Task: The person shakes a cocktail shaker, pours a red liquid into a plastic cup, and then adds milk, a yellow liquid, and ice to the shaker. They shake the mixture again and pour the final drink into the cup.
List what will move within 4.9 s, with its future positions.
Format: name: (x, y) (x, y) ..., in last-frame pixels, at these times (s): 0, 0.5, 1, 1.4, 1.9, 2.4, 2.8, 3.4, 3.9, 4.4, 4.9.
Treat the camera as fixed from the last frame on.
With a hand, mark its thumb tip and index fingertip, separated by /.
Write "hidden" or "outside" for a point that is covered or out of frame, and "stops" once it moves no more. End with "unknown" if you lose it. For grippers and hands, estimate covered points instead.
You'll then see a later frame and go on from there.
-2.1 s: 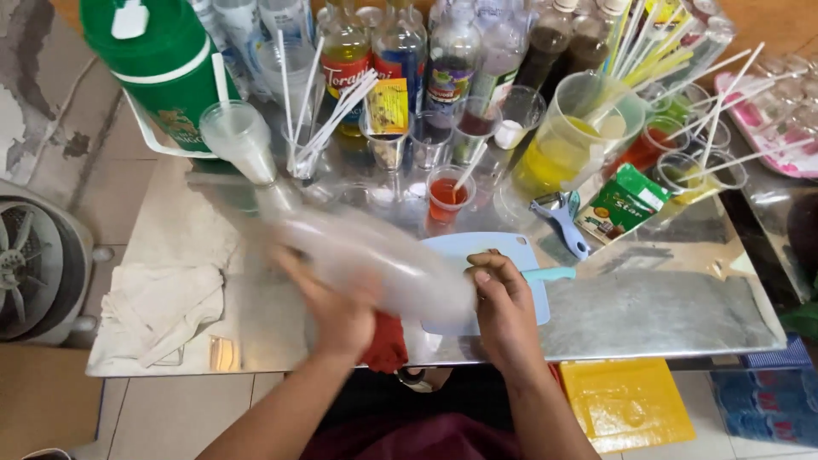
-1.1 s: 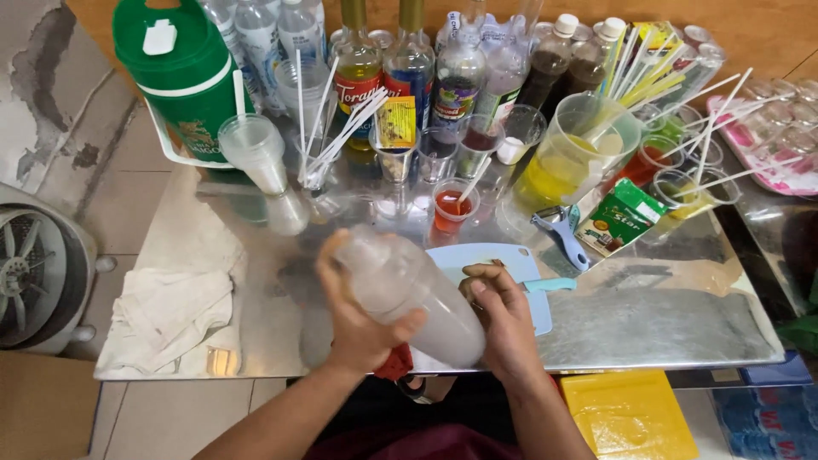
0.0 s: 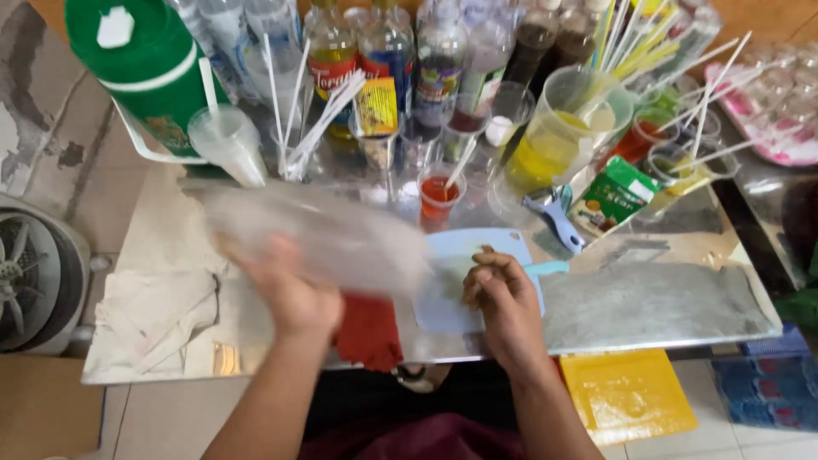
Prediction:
translucent plastic cocktail shaker: (326, 240) (417, 323) (340, 268) (355, 282) (320, 255) (329, 282) (318, 293) (327, 292) (313, 277) (327, 280) (318, 275)
left hand: (293, 248)/(231, 245) (404, 319)/(318, 266) (347, 274)/(249, 244) (392, 306)/(281, 228) (360, 286)/(235, 215) (342, 301)/(254, 230) (358, 322)/(234, 243) (367, 326)/(254, 239) (352, 309)/(267, 233) (367, 321)/(280, 236) (361, 316)/(259, 256)
right hand: (479, 274)/(476, 265) (477, 277)/(474, 266) (477, 275)/(474, 261) (480, 234)/(496, 212) (466, 228)/(488, 202) (440, 229)/(470, 179) (430, 221)/(451, 185) stops

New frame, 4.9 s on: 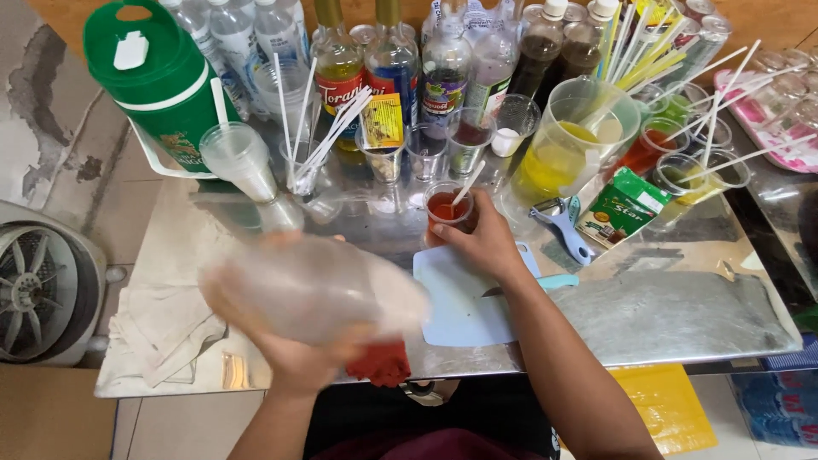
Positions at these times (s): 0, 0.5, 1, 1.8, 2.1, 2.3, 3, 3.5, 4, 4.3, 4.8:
translucent plastic cocktail shaker: (320, 291) (335, 289) (349, 301) (360, 306) (366, 317) (370, 309) (374, 264) (378, 247) (381, 260) (374, 250) (405, 281)
left hand: (363, 332)/(261, 273) (360, 316)/(279, 250) (360, 317)/(250, 257) (338, 301)/(297, 240) (355, 341)/(308, 243) (352, 311)/(288, 236) (371, 258)/(261, 222) (341, 222)/(290, 206) (362, 230)/(315, 211) (357, 221)/(296, 209) (373, 232)/(322, 214)

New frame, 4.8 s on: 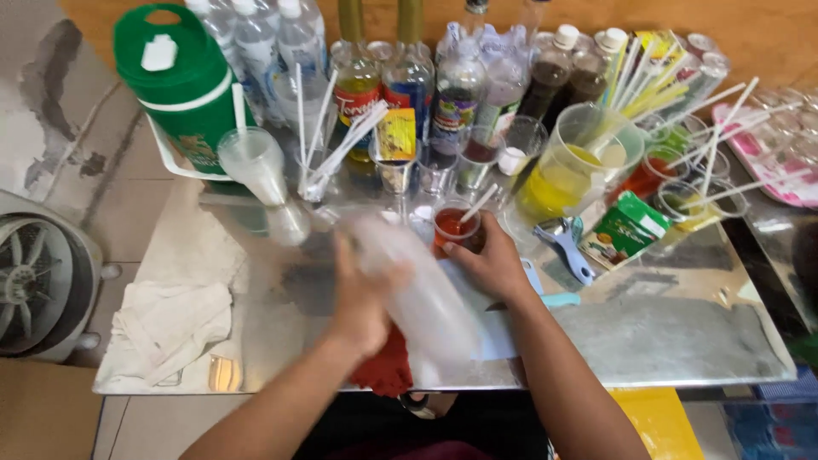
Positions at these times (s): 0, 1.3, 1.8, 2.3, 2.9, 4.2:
translucent plastic cocktail shaker: (412, 289) (671, 264) (638, 266) (621, 263) (608, 258) (523, 277)
left hand: (384, 239)/(333, 219) (449, 233)/(404, 167) (468, 251)/(448, 186) (465, 248)/(449, 205) stops
right hand: (444, 247)/(463, 218) (641, 269)/(725, 303) (669, 267)/(723, 268) (664, 270)/(703, 279) (648, 260)/(690, 284) (554, 254)/(646, 240)

